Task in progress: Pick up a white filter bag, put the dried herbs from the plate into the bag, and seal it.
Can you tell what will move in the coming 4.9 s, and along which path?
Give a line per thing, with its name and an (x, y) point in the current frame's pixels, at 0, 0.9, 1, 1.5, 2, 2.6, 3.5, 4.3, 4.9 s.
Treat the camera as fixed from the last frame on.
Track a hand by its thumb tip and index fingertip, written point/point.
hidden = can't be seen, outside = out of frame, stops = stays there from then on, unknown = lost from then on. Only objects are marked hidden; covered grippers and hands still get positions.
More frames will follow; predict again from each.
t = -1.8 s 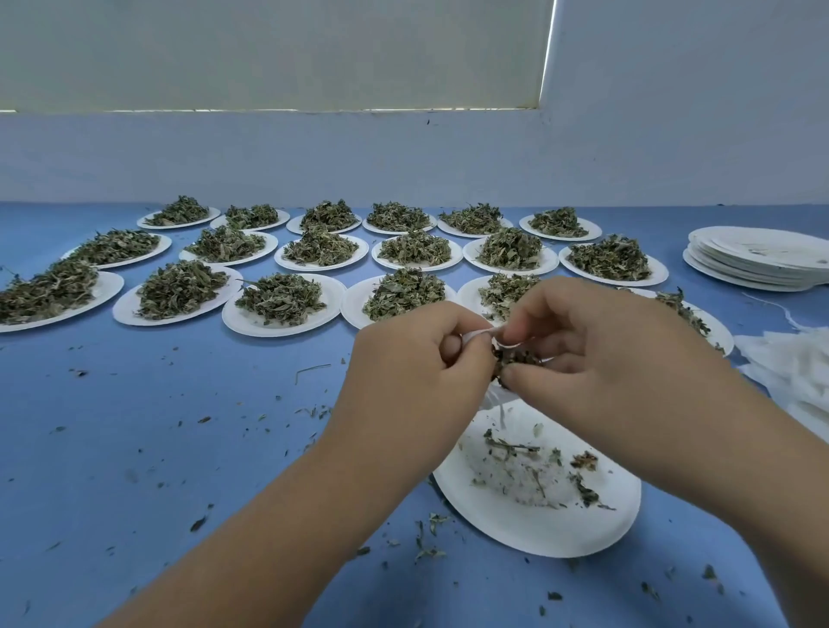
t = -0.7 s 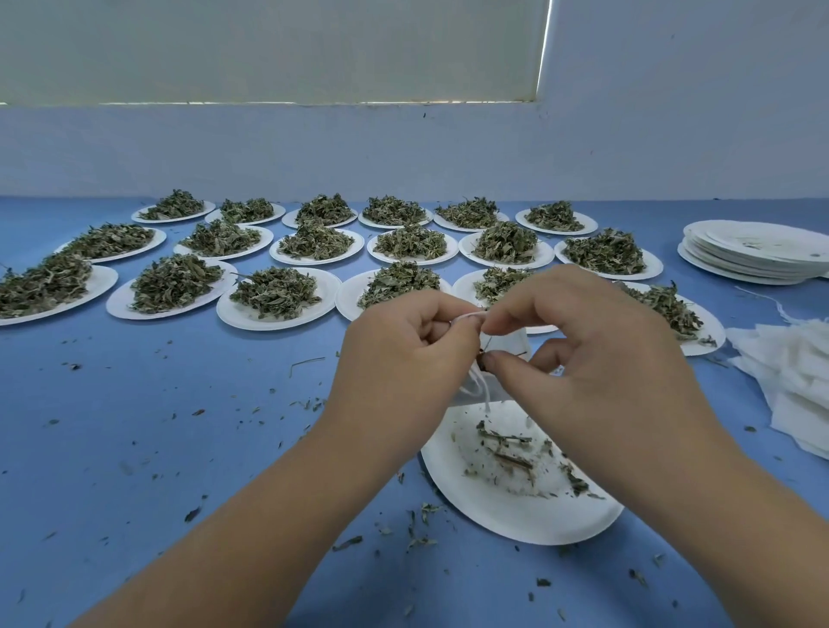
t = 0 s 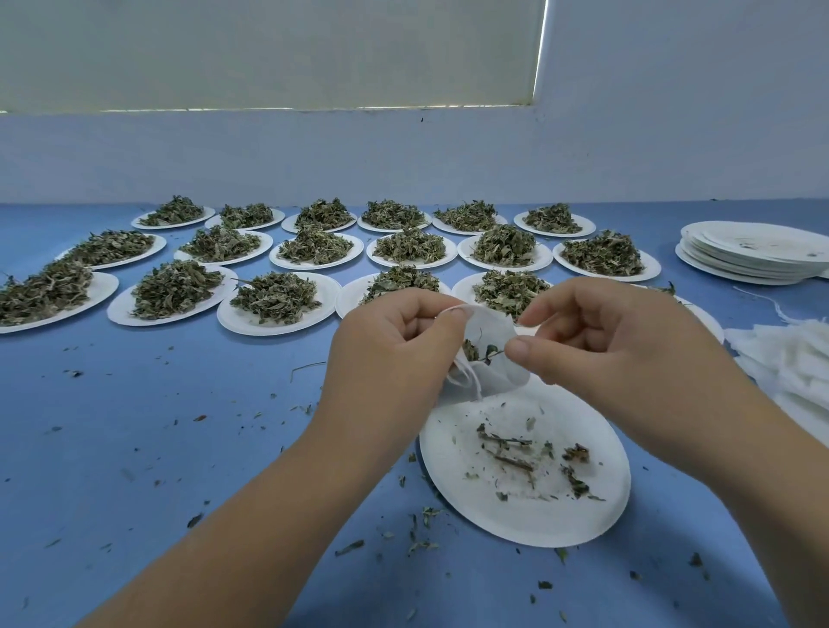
white filter bag: (486, 354) (477, 362) (485, 365) (479, 356) (462, 349) (461, 347) (472, 352) (511, 389) (498, 388)
pinch of herb stems and crumbs: (525, 457) (525, 457) (525, 457) (525, 457) (522, 444) (490, 446) (551, 382) hidden hidden
left hand: (463, 309)/(480, 319) (460, 306)/(477, 314) (465, 312)/(485, 317) (457, 301)/(477, 306) (440, 285)/(457, 296) (433, 288)/(450, 297) (444, 302)/(463, 307) (499, 335)/(518, 344) (489, 328)/(509, 338)
right hand: (508, 347)/(514, 325) (566, 415)/(556, 392) (579, 475)/(568, 421) (552, 457)/(542, 466) (517, 421)/(506, 421) (496, 439)/(479, 450) (541, 390)/(546, 395) (522, 376)/(508, 378) (509, 381)/(489, 376)

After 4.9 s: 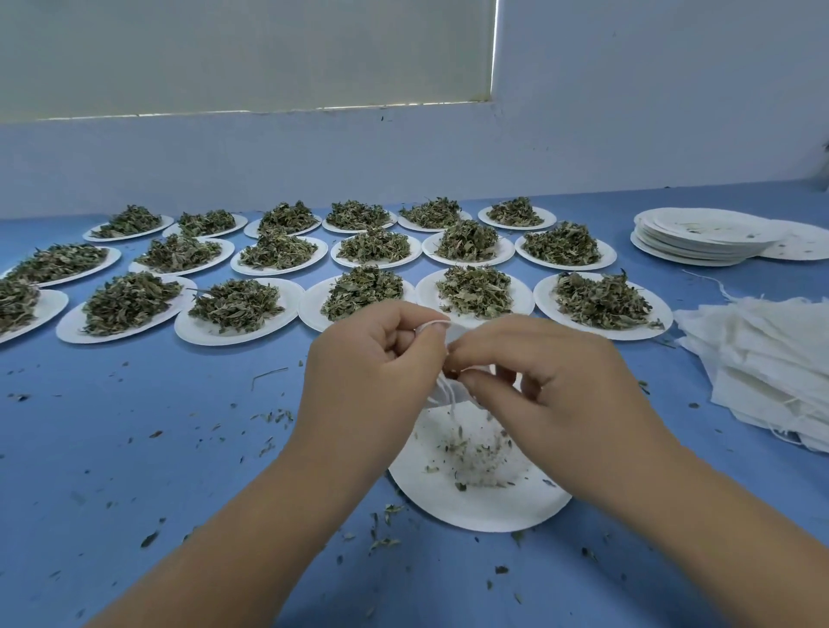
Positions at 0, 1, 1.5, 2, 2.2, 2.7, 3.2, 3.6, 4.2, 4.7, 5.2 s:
white filter bag: (448, 382) (478, 372) (438, 362) (440, 360) (443, 362) (447, 364) (459, 375) (472, 373) (491, 429) (486, 340) (474, 317)
left hand: (437, 324)/(455, 333) (471, 341)/(494, 347) (413, 310)/(433, 316) (405, 306)/(424, 311) (408, 308)/(427, 314) (410, 308)/(429, 316) (430, 320)/(451, 327) (448, 329)/(468, 335) (491, 369)/(513, 372) (434, 315)/(439, 259) (430, 368)/(428, 301)
right hand: (459, 374)/(438, 370) (446, 375)/(460, 379) (497, 376)/(494, 379) (494, 473)/(469, 390) (487, 442)/(469, 410) (483, 420)/(478, 435) (486, 362)/(497, 367) (460, 375)/(482, 346) (465, 375)/(481, 382) (489, 315)/(457, 323) (509, 298)/(448, 307)

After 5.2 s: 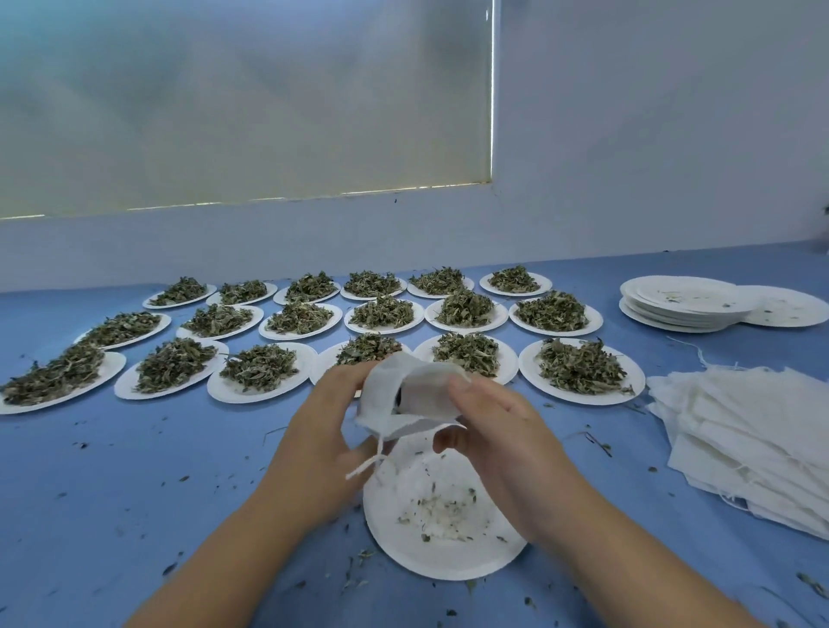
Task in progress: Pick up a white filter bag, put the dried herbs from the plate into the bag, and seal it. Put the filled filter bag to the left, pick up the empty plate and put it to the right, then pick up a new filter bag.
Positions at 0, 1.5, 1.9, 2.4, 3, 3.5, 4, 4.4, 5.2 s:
white filter bag: (408, 395) outside outside outside hidden hidden hidden hidden hidden
paper plate with herb crumbs: (446, 504) (446, 504) (446, 504) (446, 504) (446, 504) (448, 500) (483, 439) (569, 356) (685, 287)
left hand: (399, 430)/(396, 375) outside outside outside (310, 399)/(311, 405) (388, 458)/(377, 431) (407, 413)/(409, 394) (476, 326)/(476, 327) (507, 385)/(510, 398)
right hand: (450, 376)/(406, 381) outside outside outside (331, 388)/(312, 402) (512, 440)/(538, 464) (549, 397)/(556, 424) (630, 349)/(630, 367) (708, 298)/(710, 294)

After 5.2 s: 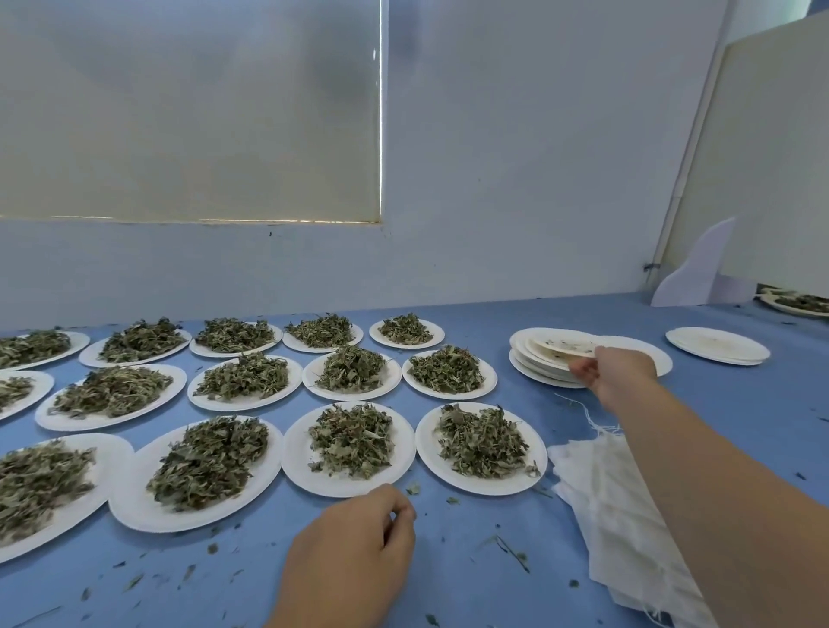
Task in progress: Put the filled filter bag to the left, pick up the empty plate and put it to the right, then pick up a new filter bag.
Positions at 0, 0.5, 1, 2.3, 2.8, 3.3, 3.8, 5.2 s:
white filter bag: hidden hidden (712, 524) (640, 369) (618, 467) (635, 478) (641, 460) (465, 502)
paper plate of dried herbs: (481, 447) (481, 447) (481, 447) (481, 447) (481, 447) (481, 447) (583, 469) outside
left hand: (407, 492)/(412, 510) (407, 504)/(414, 526) (411, 523)/(424, 549) (410, 525)/(420, 551) (393, 480)/(416, 480) (451, 473)/(436, 473) (467, 467)/(461, 468) outside
right hand: (591, 357)/(590, 352) (611, 356)/(610, 359) (621, 447)/(655, 459) (685, 314)/(676, 311) (608, 404)/(605, 412) (622, 410)/(612, 415) (641, 398)/(633, 403) (468, 387)/(462, 404)

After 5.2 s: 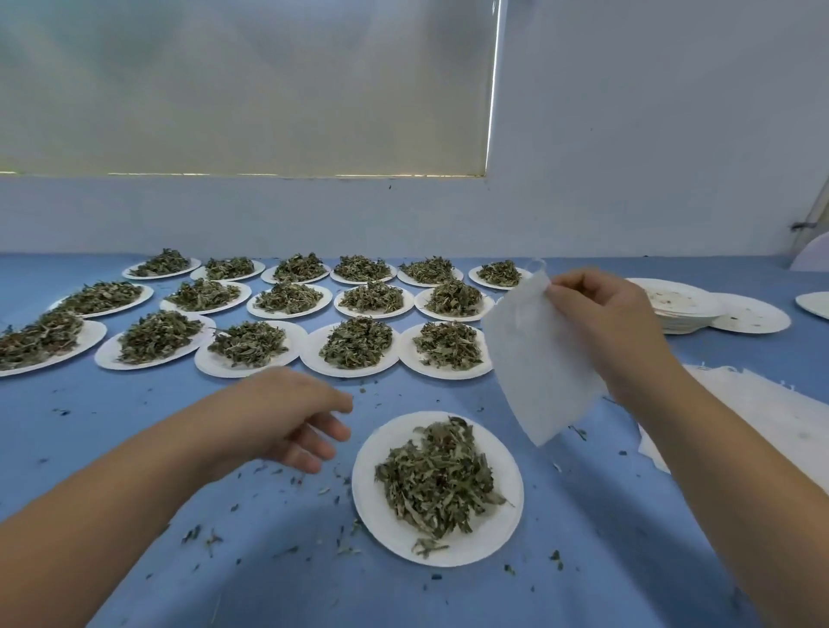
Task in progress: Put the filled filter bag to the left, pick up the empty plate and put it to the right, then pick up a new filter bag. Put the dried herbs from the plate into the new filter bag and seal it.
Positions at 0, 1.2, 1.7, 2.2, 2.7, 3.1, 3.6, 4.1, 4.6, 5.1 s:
white filter bag: (538, 359) (352, 357) (358, 372) (373, 357) (364, 378) (375, 374) (393, 389) (380, 371) (359, 376) (374, 381)
left hand: (351, 399)/(348, 414) (346, 342)/(362, 351) (358, 354)/(347, 376) (385, 373)/(364, 378) (344, 350)/(336, 369) (366, 356)/(350, 368) (378, 389)/(383, 385) (361, 374)/(374, 379) (345, 378)/(354, 385) (355, 383)/(366, 394)
right hand: (549, 288)/(542, 295) (378, 342)/(382, 284) (381, 346)/(380, 353) (390, 360)/(384, 358) (382, 376)/(375, 354) (390, 370)/(384, 338) (403, 380)/(389, 350) (400, 376)/(406, 360) (381, 480)/(372, 448) (396, 462)/(383, 455)

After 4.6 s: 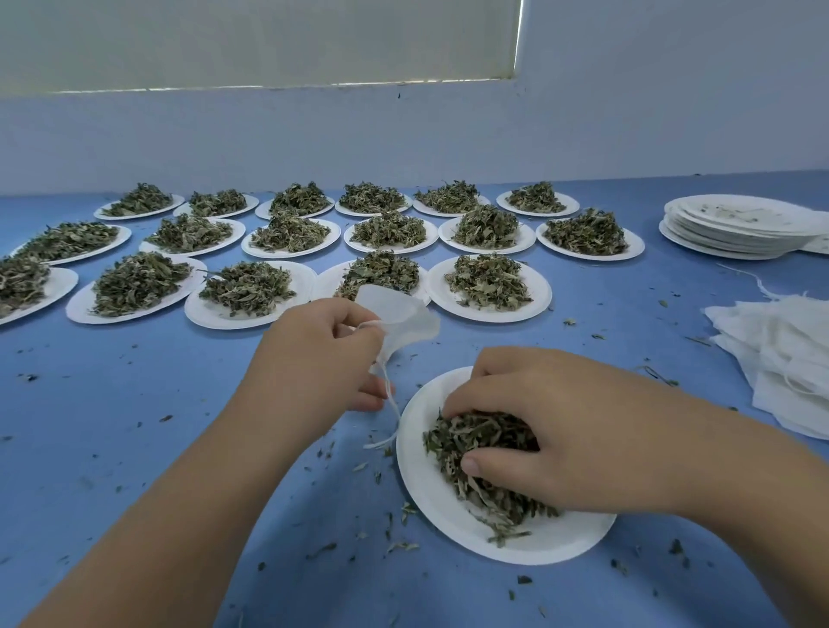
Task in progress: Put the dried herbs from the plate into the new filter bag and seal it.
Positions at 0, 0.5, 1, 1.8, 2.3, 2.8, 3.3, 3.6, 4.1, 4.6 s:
white filter bag: (395, 321) (416, 328) (424, 328) (428, 311) (429, 310) (429, 313) (441, 317) (449, 336) (444, 316) (449, 318)
clump of dried herbs: (486, 434) (497, 420) (495, 375) (479, 355) (475, 353) (469, 346) (474, 362) (476, 361) (453, 324) (452, 331)
left hand: (376, 325)/(389, 333) (391, 330)/(407, 344) (411, 336)/(417, 347) (437, 327)/(448, 354) (450, 336)/(475, 356) (453, 335)/(500, 342) (451, 331)/(496, 329) (448, 332)/(494, 330) (419, 304)/(441, 300) (424, 310)/(464, 310)
right hand: (446, 460)/(423, 414) (458, 432)/(437, 422) (475, 382)/(463, 382) (457, 356)/(449, 344) (451, 364)/(454, 346) (459, 363)/(467, 339) (465, 349)/(472, 356) (471, 345)/(460, 346) (454, 363)/(469, 279) (469, 340)/(466, 321)

